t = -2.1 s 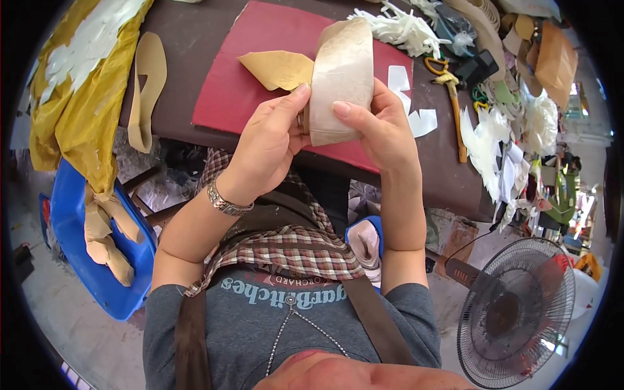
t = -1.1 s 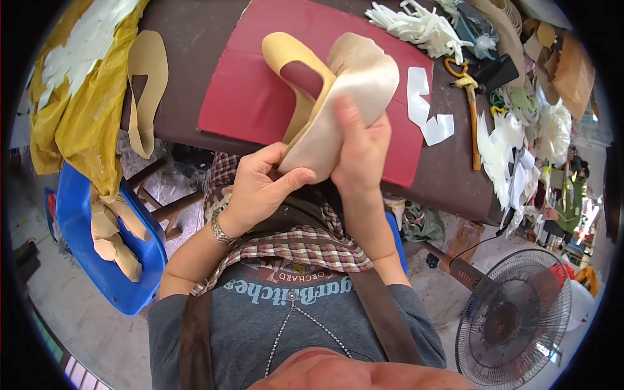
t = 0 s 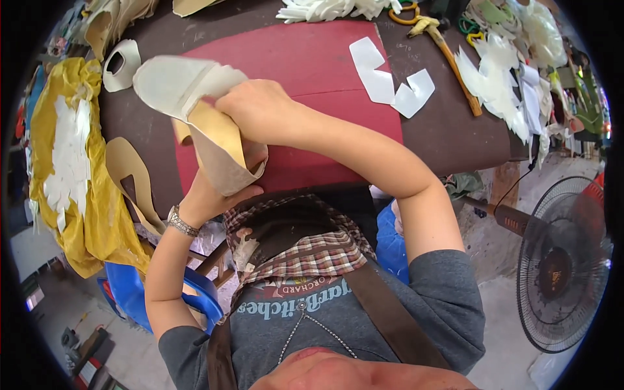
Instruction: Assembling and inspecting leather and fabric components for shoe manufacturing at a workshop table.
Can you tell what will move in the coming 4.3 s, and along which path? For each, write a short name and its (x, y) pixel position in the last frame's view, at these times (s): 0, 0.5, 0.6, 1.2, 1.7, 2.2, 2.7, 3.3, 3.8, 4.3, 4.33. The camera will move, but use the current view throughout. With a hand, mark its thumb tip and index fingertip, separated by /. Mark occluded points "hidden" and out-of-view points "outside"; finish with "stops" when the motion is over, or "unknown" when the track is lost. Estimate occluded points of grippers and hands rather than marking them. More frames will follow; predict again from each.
cream satin shoe upper: (200, 112) (198, 113) (205, 112) (232, 120) (214, 146) (248, 173) (279, 160) (275, 160) (272, 166) (247, 102) (230, 106)
tan shoe lining: (216, 129) (217, 123) (226, 120) (199, 115) (248, 145) (254, 108) (311, 134) (315, 129) (307, 133) (258, 158) (254, 154)
left hand: (257, 192)/(263, 156) (258, 192)/(264, 152) (255, 189)/(261, 148) (255, 178)/(263, 134) (231, 217)/(236, 180) (244, 87)/(256, 33) (289, 129)/(286, 130) (274, 110)/(261, 104) (268, 106)/(255, 109) (233, 126)/(236, 134) (233, 131)/(235, 138)
right hand: (238, 120)/(241, 105) (219, 124)/(212, 85) (225, 113)/(216, 73) (230, 106)/(218, 73) (267, 134)/(254, 118) (259, 74)/(255, 67) (305, 116)/(299, 110) (301, 100)/(314, 103) (315, 117)/(329, 108) (275, 126)/(252, 121) (271, 122)/(248, 115)

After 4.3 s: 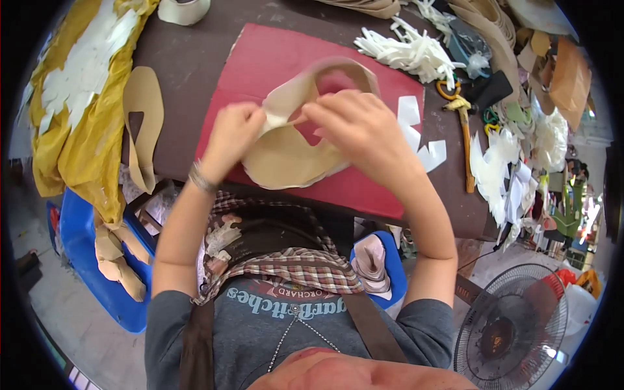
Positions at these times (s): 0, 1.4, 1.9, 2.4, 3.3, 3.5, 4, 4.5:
cream satin shoe upper: (293, 97) (359, 115) (330, 113) (288, 131) (244, 124) (242, 122) (323, 112) (234, 17)
tan shoe lining: (293, 151) (339, 157) (301, 132) (324, 130) (276, 115) (276, 122) (283, 143) (240, 13)
left hand: (276, 120)/(272, 127) (308, 90)/(310, 83) (290, 80)/(299, 63) (368, 168)/(358, 120) (311, 151)/(316, 124) (308, 163)/(311, 129) (312, 179)/(324, 148) (179, 74)/(183, 52)
right hand: (331, 132)/(317, 116) (275, 142)/(318, 108) (272, 205)/(301, 148) (379, 132)/(384, 130) (313, 144)/(322, 103) (336, 143)/(325, 95) (347, 177)/(332, 134) (310, 22)/(302, 12)

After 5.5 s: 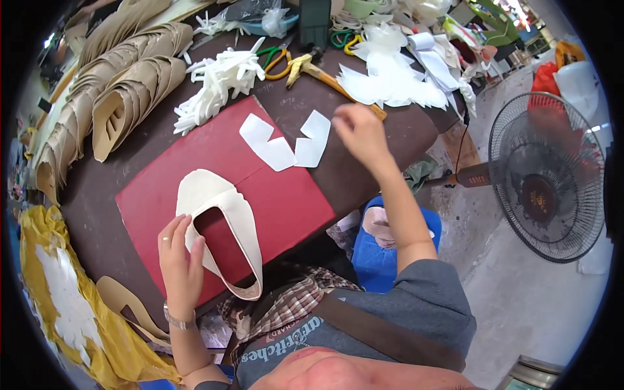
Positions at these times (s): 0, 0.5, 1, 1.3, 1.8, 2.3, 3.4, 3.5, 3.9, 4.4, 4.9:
cream satin shoe upper: (219, 219) (233, 219) (218, 208) (218, 208) (218, 208) (226, 234) (238, 251) (240, 250) (239, 254) (264, 223) (166, 245)
white toe stiffener piece: hidden hidden hidden (368, 94) (408, 49) (338, 140) (214, 217) (216, 215) (214, 218) (265, 176) (141, 220)
white notched heel stiffener: (265, 142) (265, 142) (265, 142) (265, 142) (265, 142) (265, 142) (265, 142) (265, 142) (265, 142) (265, 142) (250, 145)
left hand: (205, 246)/(194, 225) (231, 231)/(221, 206) (374, 103)/(362, 108) (348, 111)/(351, 122) (353, 110)/(350, 122) (218, 225)/(207, 195) (191, 235)/(188, 235) (192, 231)/(189, 231) (199, 234)/(192, 239) (224, 259)/(196, 240) (224, 283)/(203, 281)
right hand: (338, 121)/(340, 113) (380, 101)/(381, 99) (370, 108)/(370, 105) (372, 86)/(368, 83) (418, 50)/(416, 47) (341, 140)/(333, 116) (216, 211)/(228, 210) (220, 208)/(231, 202) (226, 223)/(222, 219) (274, 122)/(279, 117) (243, 126)/(254, 128)

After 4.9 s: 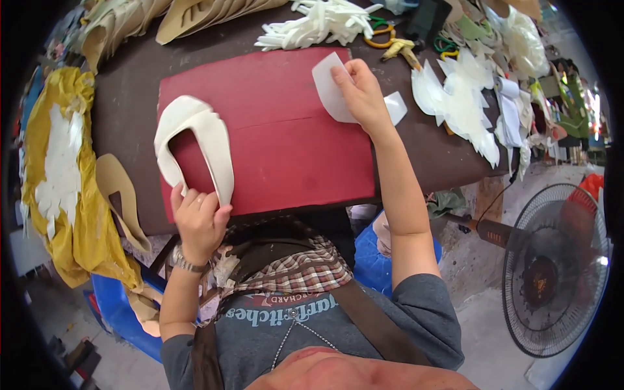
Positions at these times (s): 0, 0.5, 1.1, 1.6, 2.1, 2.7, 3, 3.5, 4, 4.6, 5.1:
cream satin shoe upper: (195, 146) (176, 156) (184, 163) (191, 147) (173, 162) (197, 157) (217, 148) (221, 139) (219, 139) (231, 153) (231, 153)
white toe stiffener piece: (182, 110) (149, 149) (150, 154) (157, 147) (139, 157) (164, 148) (176, 135) (195, 118) (194, 118) (212, 110) (204, 129)
white notched heel stiffener: (333, 90) (367, 125) (285, 174) (259, 178) (232, 184) (231, 178) (222, 167) (238, 154) (242, 151) (240, 160) (240, 160)
left hand: (235, 210)/(213, 198) (267, 188)/(237, 159) (282, 190)/(282, 178) (227, 184)/(225, 170) (219, 202)/(219, 176) (213, 175)/(217, 153) (208, 171)/(207, 152) (220, 157)/(218, 140) (224, 151)/(221, 137) (237, 111)/(216, 70) (278, 67)/(275, 28)
right hand: (331, 71)/(338, 79) (371, 101)/(361, 115) (329, 157)/(331, 132) (265, 194)/(250, 166) (232, 194)/(224, 174) (226, 161)/(248, 120) (268, 100)/(285, 74) (304, 33)/(303, 26) (303, 32)/(306, 26) (325, 39)/(316, 32) (351, 108)/(348, 100)

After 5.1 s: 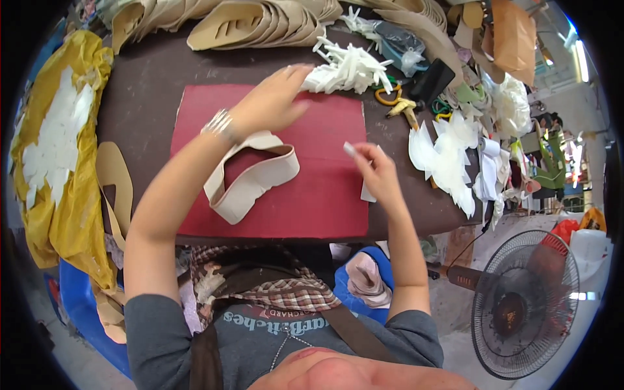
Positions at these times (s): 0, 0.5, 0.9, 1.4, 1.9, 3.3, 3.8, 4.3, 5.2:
cream satin shoe upper: (252, 177) (241, 186) (248, 191) (246, 204) (251, 203) (265, 181) (256, 156) (277, 159) (275, 165)
tan shoe lining: (115, 188) (115, 188) (115, 188) (115, 188) (115, 188) (115, 188) (115, 188) (115, 188) (213, 179)
white toe stiffener piece: (226, 148) (213, 162) (222, 164) (233, 175) (236, 176) (218, 159) (225, 136) (249, 136) (240, 145)
white notched heel stiffener: (255, 185) (253, 200) (261, 202) (255, 232) (260, 239) (301, 202) hidden hidden hidden
small white foam strip: (351, 150) (264, 219) (280, 212) (247, 212) (268, 204) hidden hidden hidden hidden
left hand: (302, 106)/(308, 69) (239, 194)/(238, 182) (242, 202)/(243, 190) (264, 224)/(260, 204) (260, 214)/(260, 203) (222, 186)/(212, 158) (218, 154)/(217, 128) (117, 254)/(110, 245) (198, 203)/(200, 193)
right hand: (356, 155)/(354, 147) (284, 208)/(277, 195) (291, 211)/(288, 203) (262, 206)/(258, 198) (270, 205)/(272, 196) (311, 192)/(305, 175) (289, 221)/(299, 214) (286, 209)/(300, 202) (236, 190)/(226, 177)

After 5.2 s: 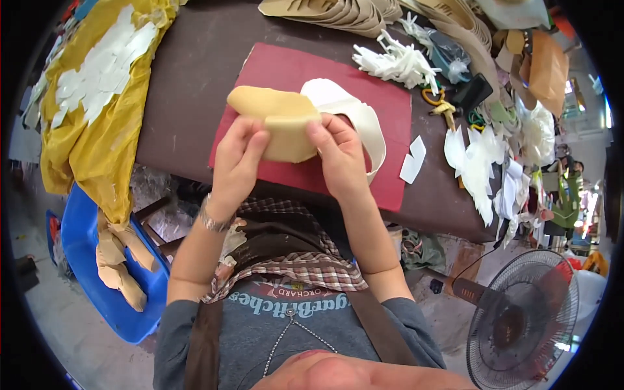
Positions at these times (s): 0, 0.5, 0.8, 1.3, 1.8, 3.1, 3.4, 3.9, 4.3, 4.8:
cream satin shoe upper: (349, 117) (344, 127) (368, 148) (336, 139) (318, 166) (295, 103) (283, 103) (284, 104) (282, 107) (307, 208)
tan shoe lining: (278, 122) (234, 123) (295, 128) (285, 118) (279, 150) (280, 96) (253, 132) (252, 116) (279, 112) (311, 151)
white toe stiffener piece: (322, 92) (325, 94) hidden hidden hidden (308, 41) (277, 64) (284, 64) (309, 81) hidden
left hand: (265, 132)/(267, 126) (222, 139)/(224, 119) (296, 148)/(306, 140) (299, 131)/(328, 141) (313, 220)/(317, 207) (282, 184)/(295, 149) (271, 189)/(297, 170) (282, 187)/(301, 162) (287, 167)/(295, 153) (309, 143)/(301, 88)
right hand: (309, 128)/(298, 118) (348, 186)/(352, 164) (356, 178)/(351, 153) (326, 144)/(323, 122) (319, 186)/(322, 171) (317, 170)/(313, 120) (317, 156)/(316, 137) (299, 126)/(299, 120) (288, 131)/(293, 126) (325, 134)/(311, 116)

